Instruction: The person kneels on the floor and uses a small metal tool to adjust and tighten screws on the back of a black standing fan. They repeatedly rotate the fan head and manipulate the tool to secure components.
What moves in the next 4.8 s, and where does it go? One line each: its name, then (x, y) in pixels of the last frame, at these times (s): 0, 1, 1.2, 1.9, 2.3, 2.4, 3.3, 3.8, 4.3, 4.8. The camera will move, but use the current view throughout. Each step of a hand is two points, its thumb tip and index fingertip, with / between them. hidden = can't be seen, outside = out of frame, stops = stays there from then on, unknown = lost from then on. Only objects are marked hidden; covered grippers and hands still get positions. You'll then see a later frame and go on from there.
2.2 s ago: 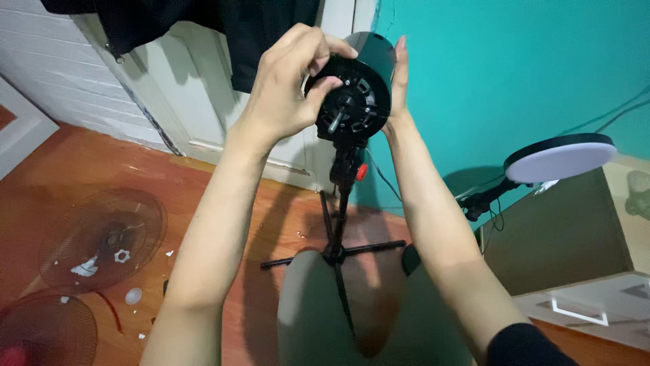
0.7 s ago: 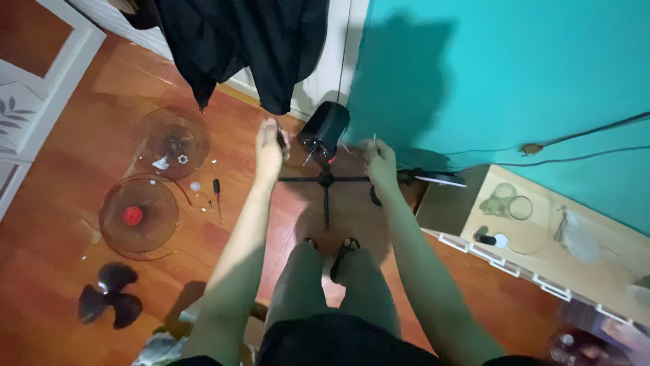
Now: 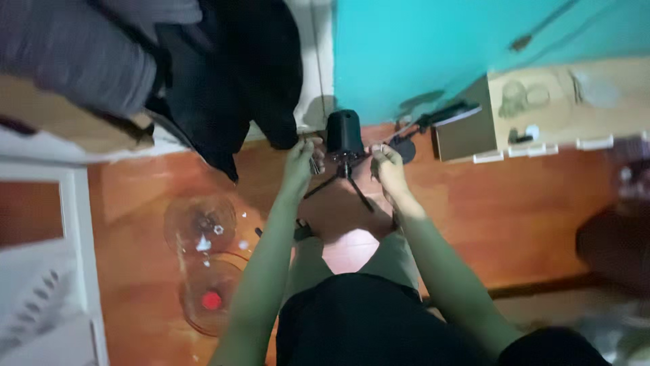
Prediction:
thin flat silver metal tool: hidden (335, 181) (316, 170) (292, 159) (293, 145) (293, 141) (320, 134) (323, 121) (329, 119) (325, 125)
small dark hand tool: (313, 164) (299, 152) (301, 157) (296, 180) (293, 195) (293, 206) (342, 173) (342, 161) (334, 165) (323, 172)
left hand: (309, 144)/(319, 142) (300, 156)/(307, 165) (299, 163)/(301, 174) (292, 161)/(288, 168) (285, 158)/(292, 160) (286, 157)/(290, 151) (319, 128)/(322, 122) (324, 113)/(324, 115) (328, 115)/(333, 111) (324, 123)/(331, 112)
right hand: (375, 148)/(368, 152) (334, 182)/(327, 180) (315, 173)/(315, 168) (282, 160)/(289, 158) (314, 192)/(310, 191) (314, 195)/(312, 196) (332, 157)/(333, 161) (325, 150)/(339, 141) (326, 152)/(332, 143) (313, 156)/(319, 149)

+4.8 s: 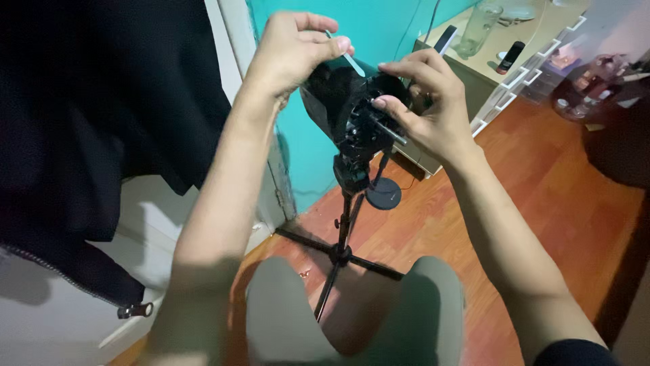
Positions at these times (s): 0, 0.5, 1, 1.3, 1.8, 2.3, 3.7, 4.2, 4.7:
thin flat silver metal tool: (346, 55) (340, 61) (346, 60) (360, 64) (360, 61) (358, 61) (364, 64) (360, 66) (350, 68)
left hand: (346, 41)/(340, 23) (338, 50)/(333, 40) (343, 66)/(347, 50) (336, 68)/(355, 60) (340, 53)/(353, 47) (342, 53)/(354, 46) (349, 70)/(356, 58) (340, 65)/(352, 57) (313, 81)/(336, 66)

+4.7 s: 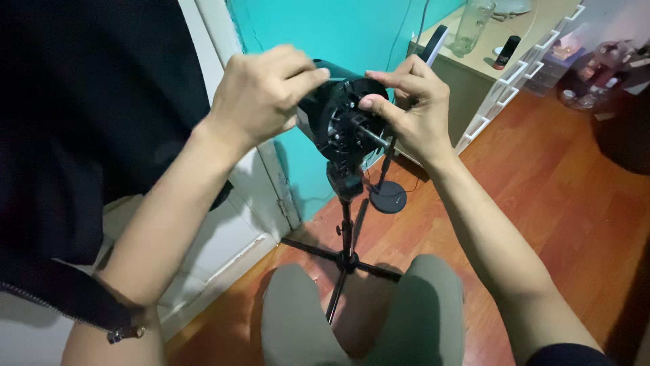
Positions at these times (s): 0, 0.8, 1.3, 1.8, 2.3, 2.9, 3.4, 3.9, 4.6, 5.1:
thin flat silver metal tool: (332, 78) (333, 78) (334, 77) (333, 69) (337, 75) (337, 79) (348, 88) (345, 83) (340, 76) (333, 72)
left hand: (296, 93)/(317, 77) (325, 85)/(332, 73) (317, 73)/(323, 69) (315, 68)/(323, 60) (320, 68)/(331, 65) (322, 75)/(329, 71) (331, 90)/(339, 80) (330, 82)/(344, 76) (338, 76)/(344, 75) (330, 66)/(314, 45)
right hand: (362, 103)/(371, 72) (363, 103)/(370, 72) (361, 105)/(367, 75) (363, 107)/(371, 75) (365, 107)/(373, 77) (364, 104)/(370, 80) (368, 104)/(373, 91) (373, 96)/(376, 85) (367, 94)/(371, 86) (366, 92)/(371, 82)

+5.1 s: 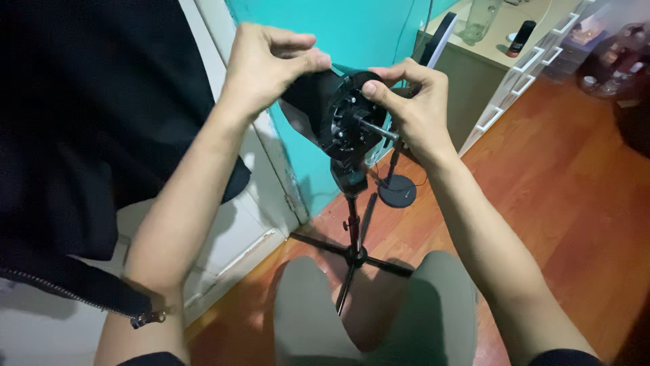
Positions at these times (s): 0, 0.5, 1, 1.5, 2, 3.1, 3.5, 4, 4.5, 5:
thin flat silver metal tool: (331, 67) (335, 61) (327, 47) (334, 51) hidden (333, 51) (336, 61) stops
left hand: (327, 62)/(311, 39) (330, 54)/(336, 48) (317, 45)/(325, 37) (298, 43)/(312, 38) (351, 103)/(315, 70) (360, 108)/(320, 62) (321, 36)/(324, 68) (331, 39)/(331, 59) (329, 46)/(329, 65) (328, 43)/(327, 64)
right hand: (364, 86)/(370, 76) (363, 85)/(370, 74) (332, 52)/(364, 64) (330, 52)/(353, 54) (326, 53)/(354, 56) (334, 48)/(338, 61) (327, 47)/(351, 62) (331, 51)/(352, 60) (385, 85)/(372, 41) (367, 87)/(366, 81)

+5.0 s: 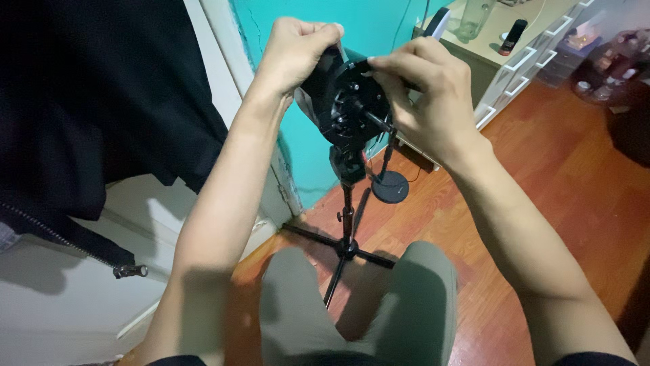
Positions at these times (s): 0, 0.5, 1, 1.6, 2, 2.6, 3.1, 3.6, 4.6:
thin flat silver metal tool: (341, 51) (340, 51) (344, 51) (339, 46) (341, 52) (339, 42) (339, 41) (339, 38) (342, 53)
left hand: (339, 31)/(337, 52) (339, 27)/(341, 48) (342, 31)/(332, 57) (340, 25)/(334, 47) (342, 31)/(340, 48) (342, 30)/(339, 47) (341, 28)/(334, 44) (344, 29)/(337, 35) (337, 51)/(333, 51)
right hand: (378, 73)/(377, 66) (369, 71)/(371, 74) (370, 71)/(374, 61) (370, 79)/(364, 65) (371, 77)/(364, 63) (366, 78)/(363, 67) (368, 80)/(366, 63) (363, 83)/(364, 67) (368, 77)/(357, 57)

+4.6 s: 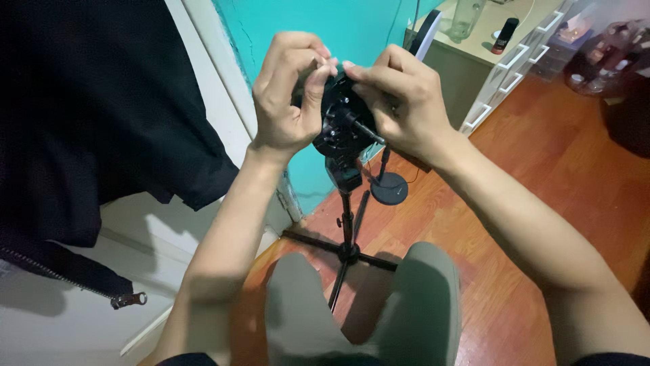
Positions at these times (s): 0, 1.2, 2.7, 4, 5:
black standing fan with bare motor head: (343, 114) (324, 106) (334, 106) (338, 107) (330, 111)
thin flat silver metal tool: (331, 65) hidden (272, 64) (276, 62) hidden
left hand: (326, 63)/(322, 63) (276, 71)/(287, 74) (281, 64)/(294, 44) (287, 59)/(303, 68) (280, 67)/(300, 66)
right hand: (358, 87)/(347, 68) (357, 80)/(346, 60) (373, 73)/(356, 60) (371, 45)/(365, 59) (360, 91)/(369, 71)

